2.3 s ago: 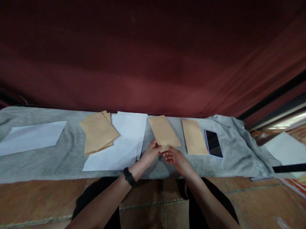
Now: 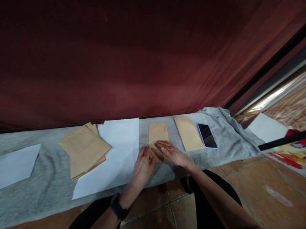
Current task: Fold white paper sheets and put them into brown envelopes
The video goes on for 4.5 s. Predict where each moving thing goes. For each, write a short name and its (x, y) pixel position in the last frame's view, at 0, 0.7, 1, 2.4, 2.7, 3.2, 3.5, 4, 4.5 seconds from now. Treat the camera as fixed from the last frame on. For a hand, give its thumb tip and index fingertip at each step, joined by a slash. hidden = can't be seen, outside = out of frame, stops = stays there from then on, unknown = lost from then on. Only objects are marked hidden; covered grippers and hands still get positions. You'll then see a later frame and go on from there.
left hand: (151, 157)/(153, 147) (152, 154)/(154, 147) (163, 147)/(165, 139) (179, 181)/(176, 159) (179, 184)/(176, 162) (179, 184)/(173, 159) (172, 182)/(168, 163) (172, 182)/(167, 162) (171, 176)/(166, 162)
right hand: (162, 149)/(155, 145) (158, 157)/(156, 146) (152, 175)/(148, 163) (169, 145)/(163, 143) (165, 149)/(159, 147) (164, 151)/(158, 146) (160, 158)/(156, 147) (159, 147)/(158, 138) (158, 138)/(161, 129)

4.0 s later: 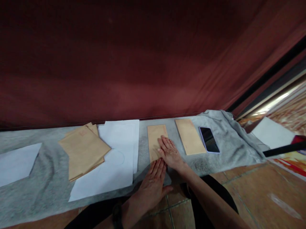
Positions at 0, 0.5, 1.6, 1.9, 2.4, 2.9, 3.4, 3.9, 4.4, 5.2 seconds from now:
left hand: (172, 187)/(167, 165) (170, 181)/(167, 166) (166, 151)/(164, 140) (166, 144)/(166, 136) (166, 144)/(165, 134) (165, 151)/(163, 140) (165, 166)/(167, 154) (174, 187)/(170, 162) (175, 189)/(172, 166) (177, 193)/(173, 165)
right hand: (160, 150)/(159, 140) (159, 140)/(162, 131) (158, 165)/(157, 155) (157, 178)/(155, 162) (160, 178)/(154, 169) (166, 173)/(160, 166) (171, 171)/(166, 162) (169, 162)/(166, 150) (162, 150)/(162, 140) (162, 151)/(163, 140)

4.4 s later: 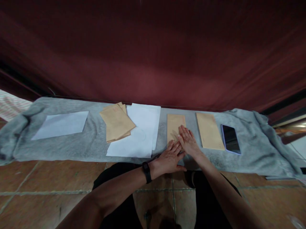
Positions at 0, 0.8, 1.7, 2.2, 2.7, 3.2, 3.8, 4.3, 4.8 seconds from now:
left hand: (187, 171)/(187, 153) (188, 175)/(188, 152) (189, 178)/(186, 154) (187, 177)/(186, 154) (185, 170)/(181, 153) (176, 152)/(176, 151) (180, 130)/(182, 123) (184, 131)/(186, 125) (188, 145)/(188, 134)
right hand: (179, 136)/(179, 128) (179, 138)/(180, 129) (172, 139)/(171, 130) (177, 135)/(178, 126) (179, 138)/(183, 129) (182, 140)/(186, 131) (180, 143)/(181, 135) (187, 139)/(183, 140) (193, 137)/(189, 137)

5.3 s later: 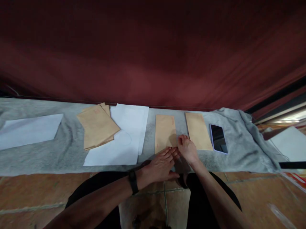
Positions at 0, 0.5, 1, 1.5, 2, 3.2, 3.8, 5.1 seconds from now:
brown envelope: (165, 134) (166, 133) (165, 132) (193, 123) (195, 130) (198, 131) stops
white paper sheet: (124, 135) (124, 135) (124, 135) (124, 135) (124, 135) (124, 135) (123, 139) (145, 141)
left hand: (181, 179)/(179, 155) (167, 161)/(174, 154) (172, 157)/(174, 150) (165, 148)/(170, 141) (166, 150)/(171, 145) (146, 142)/(140, 131) (141, 144)/(139, 139) (162, 141)/(163, 142)
right hand: (180, 140)/(179, 140) (177, 142)/(177, 144) (176, 147)/(172, 143) (206, 136)/(204, 133) (208, 142)/(209, 141) (186, 135)/(191, 129) (164, 140)/(164, 133) (163, 135)/(162, 135)

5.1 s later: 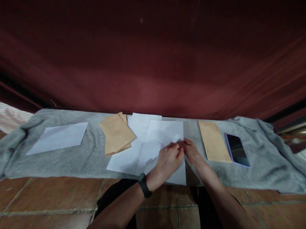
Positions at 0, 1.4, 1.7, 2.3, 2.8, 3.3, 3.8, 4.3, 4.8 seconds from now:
white paper sheet: (164, 149) (180, 144) (179, 145) (181, 145) (179, 146) (178, 146) (179, 146) stops
left hand: (178, 149)/(179, 151) (178, 151)/(180, 141) (172, 147)/(171, 137) (177, 156)/(178, 144) (172, 155)/(169, 143) (174, 135)/(175, 127) (173, 134)/(170, 127) (180, 166)/(180, 151) (181, 172)/(182, 157)
right hand: (178, 143)/(177, 143) (180, 144)/(177, 135) (181, 145)/(184, 135) (178, 155)/(179, 143) (186, 154)/(192, 142) (179, 136)/(179, 130) (183, 137)/(187, 130) (183, 159)/(182, 147) (184, 161)/(181, 149)

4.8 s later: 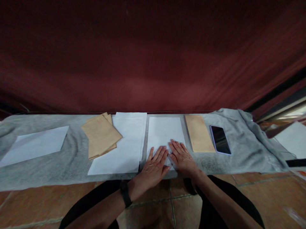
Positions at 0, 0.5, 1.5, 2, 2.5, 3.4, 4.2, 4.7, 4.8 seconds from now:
left hand: (168, 167)/(168, 153) (171, 171)/(168, 153) (160, 170)/(164, 156) (154, 151)/(157, 151) (154, 144)/(153, 137) (151, 142)/(152, 133) (162, 138)/(162, 128) (160, 137)/(155, 128) (159, 137)/(153, 128)
right hand: (171, 156)/(168, 145) (172, 156)/(174, 143) (179, 153)/(176, 145) (191, 155)/(180, 147) (184, 148)/(181, 148) (183, 143)/(182, 137) (165, 135)/(166, 129) (172, 136)/(178, 128) (174, 136)/(180, 129)

